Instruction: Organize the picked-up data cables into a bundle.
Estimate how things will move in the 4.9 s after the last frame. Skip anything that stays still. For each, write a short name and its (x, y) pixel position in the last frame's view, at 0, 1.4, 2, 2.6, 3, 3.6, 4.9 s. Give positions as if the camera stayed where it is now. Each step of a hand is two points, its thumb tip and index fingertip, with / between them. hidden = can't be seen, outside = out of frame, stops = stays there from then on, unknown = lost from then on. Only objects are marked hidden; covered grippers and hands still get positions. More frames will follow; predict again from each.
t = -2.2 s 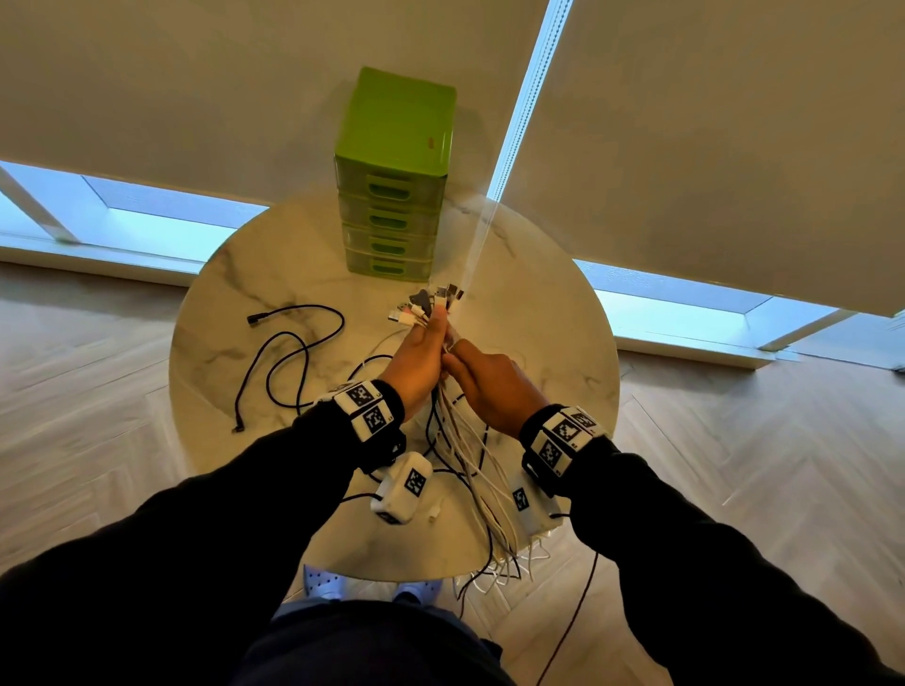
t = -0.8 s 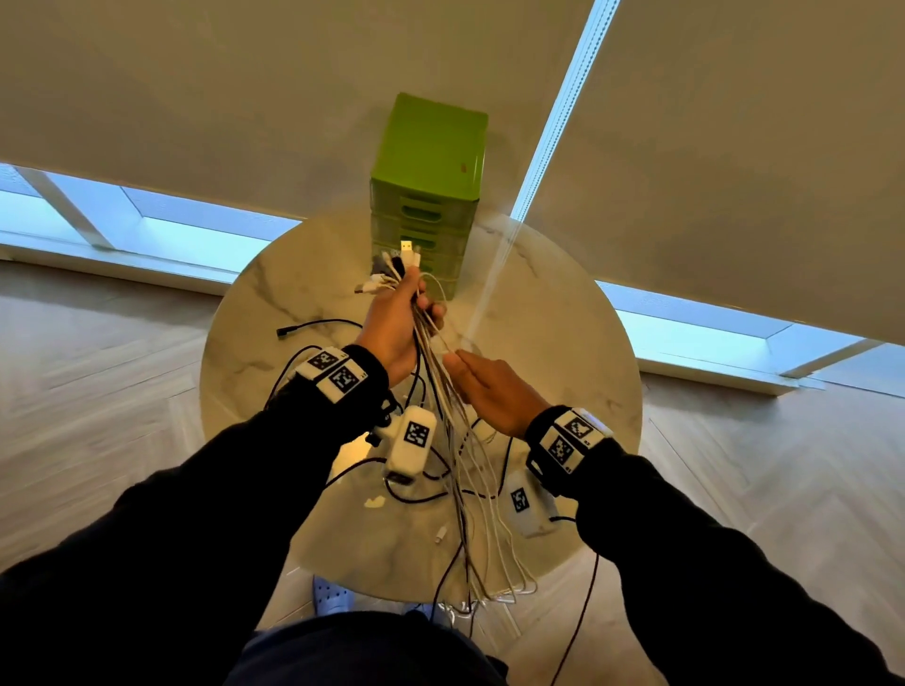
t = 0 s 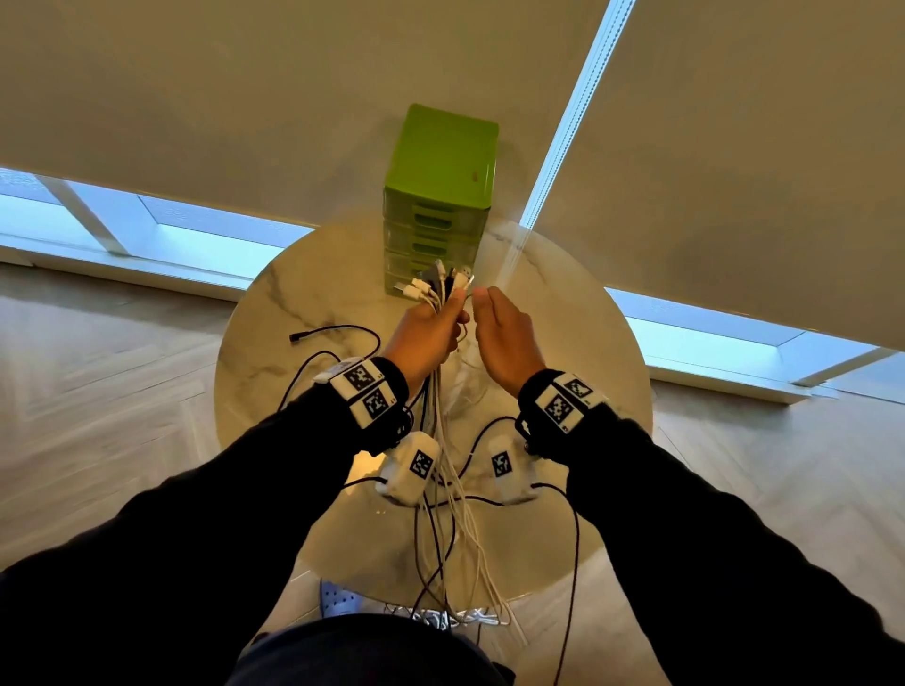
bundle of data cables: (434, 389) (416, 381) (518, 413) (642, 498) (666, 488) (651, 480) (653, 478)
left hand: (460, 284)/(466, 322) (441, 289)/(446, 311) (549, 324)/(562, 336) (726, 434)/(723, 437) (755, 396)/(748, 433) (714, 390)/(713, 421) (717, 404)/(707, 427)
right hand: (479, 291)/(468, 315) (436, 315)/(428, 335) (622, 367)/(615, 374) (717, 487)/(676, 480) (746, 553)/(731, 556) (683, 484)/(677, 490) (592, 514)/(617, 522)

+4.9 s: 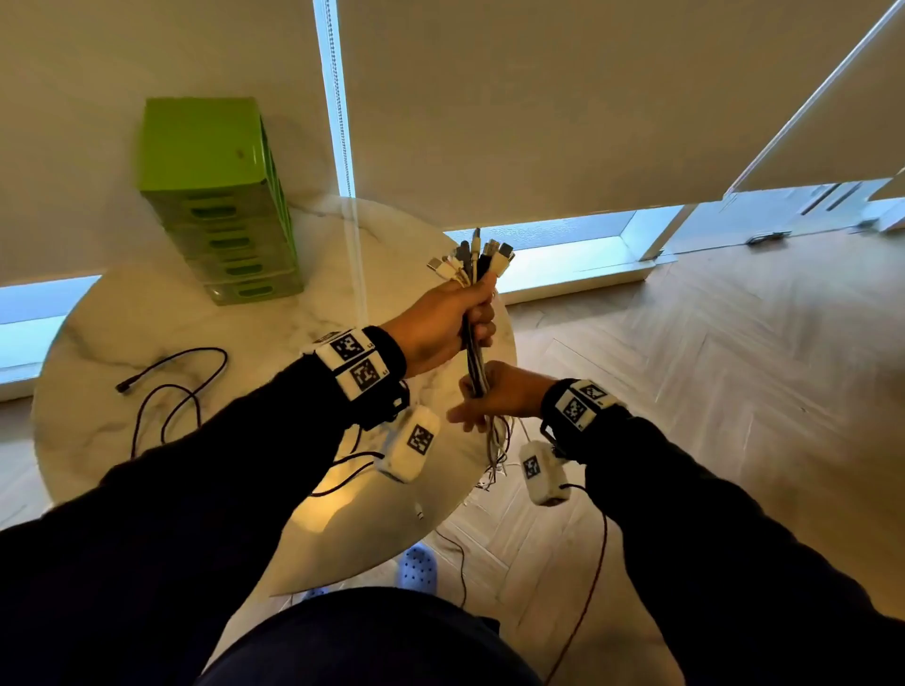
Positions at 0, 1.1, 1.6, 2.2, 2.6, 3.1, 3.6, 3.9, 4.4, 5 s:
bundle of data cables: (475, 362) (296, 360) (218, 404) (232, 417) (257, 394) (256, 397) (254, 400) (240, 390) (175, 371) (244, 380)
thin pale data cable: hidden hidden (304, 390) (258, 320) (244, 331) (243, 293) (226, 349) (237, 347) (263, 358) (216, 338)
left hand: (490, 277)/(486, 298) (265, 232)/(244, 243) (192, 294)/(172, 309) (195, 326)/(178, 344) (223, 290)/(236, 312) (241, 294)/(245, 308) (217, 296)/(241, 316) (186, 287)/(204, 301) (70, 247)/(110, 266) (187, 274)/(227, 289)
right hand: (448, 417)/(472, 415) (370, 478)/(382, 433) (329, 389)/(335, 389) (273, 305)/(275, 334) (275, 340)/(277, 353) (273, 285)/(277, 298) (256, 357)/(267, 358) (282, 354)/(303, 384) (351, 345)/(377, 369) (199, 308)/(207, 322)

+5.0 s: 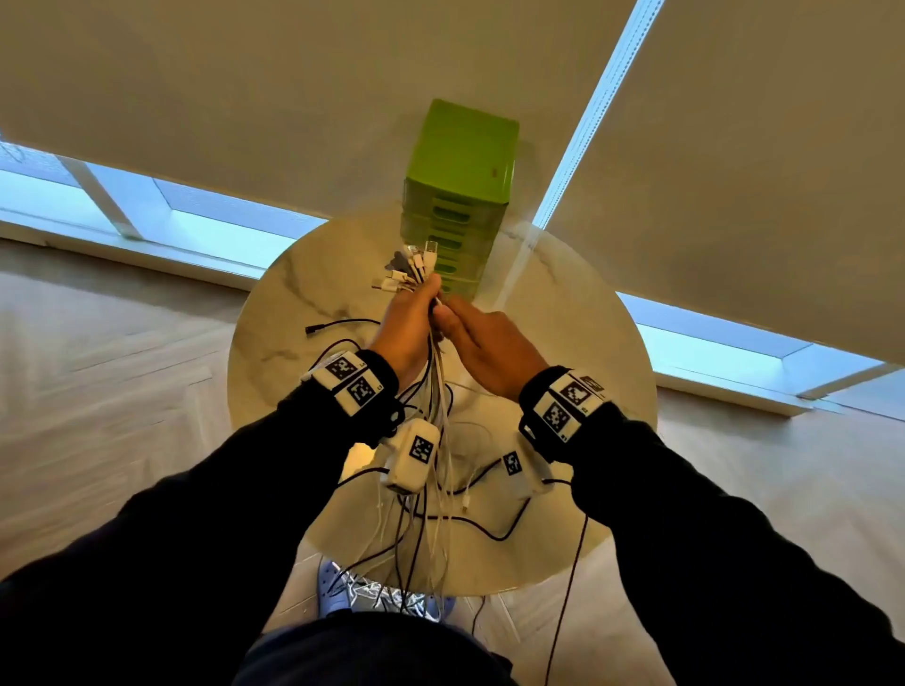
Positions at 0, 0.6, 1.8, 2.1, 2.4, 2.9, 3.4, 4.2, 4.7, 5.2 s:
bundle of data cables: (434, 382) (472, 378) (651, 500) (664, 532) (649, 515) (640, 476) (663, 482) (677, 479) (773, 528) (883, 564)
thin pale data cable: (450, 347) (530, 377) (725, 541) (669, 608) (685, 558) (722, 532) (652, 607) hidden hidden hidden
left hand: (434, 273)/(456, 296) (484, 267)/(486, 285) (743, 436)/(752, 453) (760, 479)/(769, 497) (722, 454)/(738, 469) (695, 403)/(709, 424) (733, 429)/(737, 456) (757, 445)/(768, 476) (780, 571)/(791, 510) (741, 513)/(721, 520)
right hand: (439, 311)/(431, 320) (598, 393)/(604, 418) (744, 592)/(732, 597) (666, 565)/(684, 502) (675, 512)/(671, 510) (760, 490)/(748, 486) (630, 496)/(660, 428) (628, 515)/(655, 477) (788, 496)/(796, 516) outside

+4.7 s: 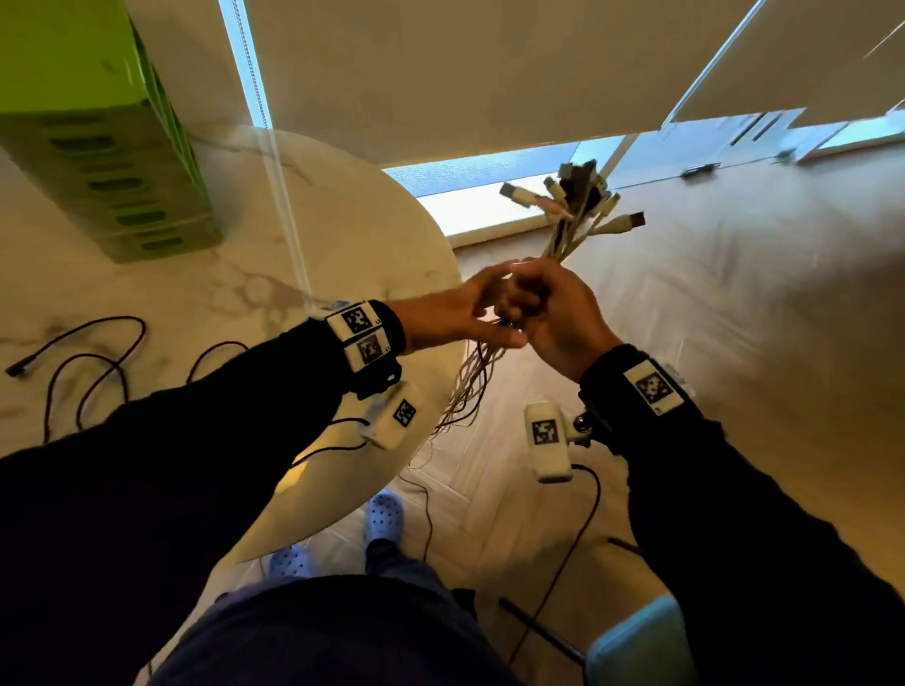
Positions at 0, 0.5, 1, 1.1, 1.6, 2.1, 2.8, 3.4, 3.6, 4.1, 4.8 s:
bundle of data cables: (516, 304) (604, 286) (634, 286) (612, 297) (475, 296) (265, 303) (0, 403) (2, 405) (20, 393) (63, 371) (14, 359)
black data cable: (116, 365) (116, 365) (116, 365) (116, 365) (116, 365) (116, 365) (116, 365) (33, 400) (23, 388) outside outside
left hand: (528, 334)/(531, 283) (528, 307)/(520, 321) (554, 344)/(550, 294) (574, 293)/(570, 259) (491, 209)/(498, 261) (168, 184)/(162, 213) outside outside outside outside/(11, 273) outside
right hand: (514, 271)/(521, 285) (605, 253)/(631, 272) (633, 228)/(660, 239) (596, 244)/(607, 257) (449, 353)/(477, 338) (377, 377)/(381, 371) (84, 371)/(152, 373) (94, 348)/(92, 347) (103, 304)/(80, 314) (48, 295)/(8, 292) (225, 337)/(251, 352)

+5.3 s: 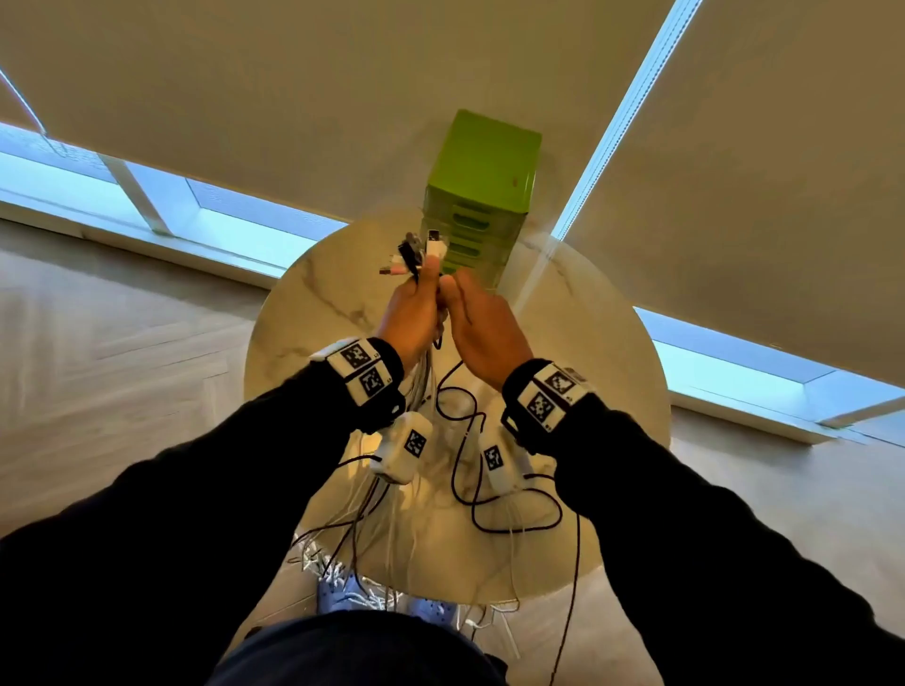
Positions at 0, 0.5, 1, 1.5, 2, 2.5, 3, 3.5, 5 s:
bundle of data cables: (421, 371) (403, 335) (394, 349) (381, 353) (423, 376) (397, 336) (398, 378) (409, 358) (351, 329)
black data cable: (464, 410) (474, 382) (477, 347) (451, 340) (452, 364) (429, 358) (464, 335) (446, 295) (459, 300)
left hand: (433, 251)/(455, 305) (372, 208)/(391, 237) (423, 243)/(430, 268) (408, 245)/(415, 265) (459, 267)/(476, 295) (392, 230)/(387, 241) (445, 266)/(442, 297) (424, 250)/(426, 271) (388, 206)/(395, 236)
right hand: (447, 280)/(438, 298) (470, 375)/(485, 398) (519, 279)/(519, 311) (493, 273)/(506, 307) (472, 259)/(472, 278) (446, 386)/(456, 405) (496, 287)/(499, 312) (430, 320)/(429, 329) (472, 331)/(472, 356)

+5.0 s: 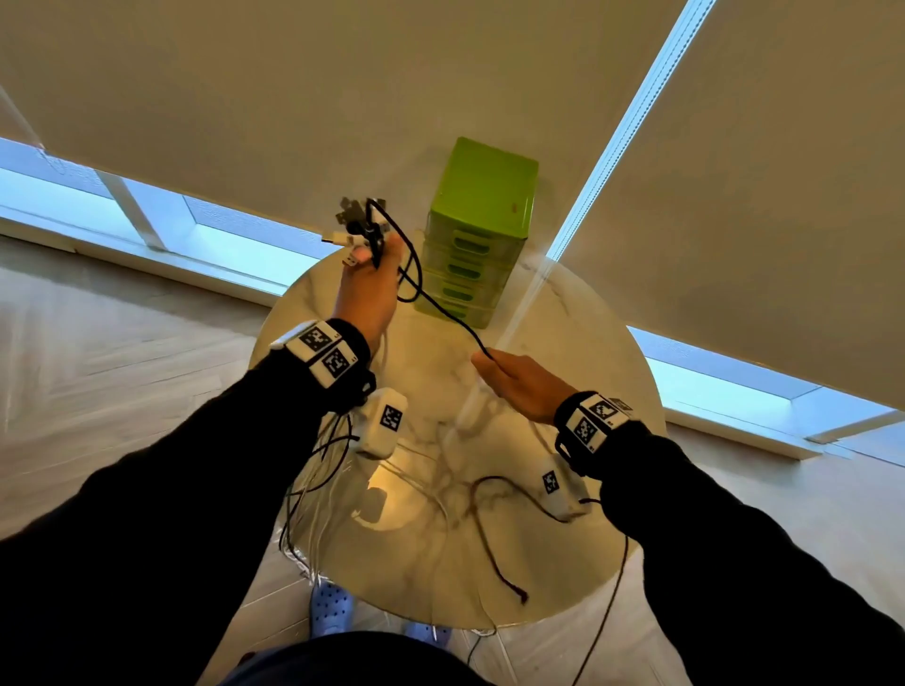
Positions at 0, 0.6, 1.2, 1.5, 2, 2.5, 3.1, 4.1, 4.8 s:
bundle of data cables: (356, 354) (400, 373) (416, 382) (488, 394) (671, 494) (730, 537) (722, 509) (685, 492) (679, 477)
black data cable: (470, 332) (479, 325) (472, 353) (551, 362) (763, 481) (804, 571) (812, 514) (758, 493) (726, 478)
left hand: (395, 235)/(401, 262) (463, 303)/(453, 330) (490, 290)/(488, 306) (541, 309)/(538, 322) (781, 415)/(771, 435) (834, 462)/(826, 476) (803, 436)/(775, 453) (731, 401)/(729, 427) (717, 396)/(721, 413)
right hand: (475, 355)/(474, 380) (507, 316)/(511, 338) (480, 316)/(466, 329) (565, 361)/(564, 390) (776, 487)/(758, 499) (782, 619)/(779, 586) (812, 534)/(786, 556) (790, 517)/(776, 533) (782, 441)/(760, 452)

